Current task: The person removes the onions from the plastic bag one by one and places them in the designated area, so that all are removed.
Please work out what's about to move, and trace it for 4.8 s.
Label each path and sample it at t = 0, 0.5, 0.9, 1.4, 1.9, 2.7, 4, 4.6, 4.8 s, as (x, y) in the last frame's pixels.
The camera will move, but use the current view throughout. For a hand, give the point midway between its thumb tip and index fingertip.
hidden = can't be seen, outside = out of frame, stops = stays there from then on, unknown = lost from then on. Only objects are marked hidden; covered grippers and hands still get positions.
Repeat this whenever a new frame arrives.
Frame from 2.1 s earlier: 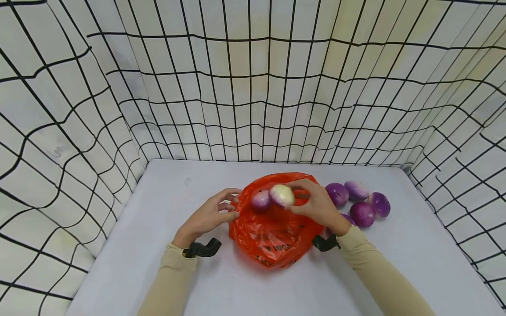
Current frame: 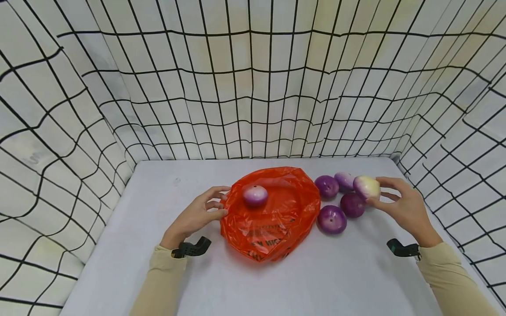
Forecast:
pale yellow and purple onion: (366, 188) (387, 194) (394, 200) (393, 207) (390, 209) stops
right hand: (360, 191) (379, 197) (387, 202) (385, 206) (383, 202) (339, 183) (287, 169) (268, 169) (261, 173)

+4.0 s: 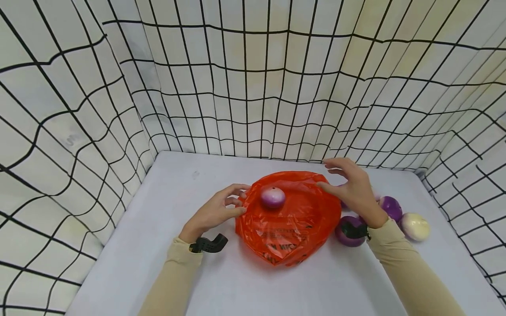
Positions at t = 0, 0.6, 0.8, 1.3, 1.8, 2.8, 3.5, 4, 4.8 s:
light purple onion: (273, 198) (273, 198) (273, 198) (273, 198) (273, 198) (280, 199) (302, 194) (328, 194) (379, 208)
right hand: (311, 174) (291, 172) (284, 176) (269, 189) (262, 197) (270, 198) (295, 194) (320, 195) (374, 211)

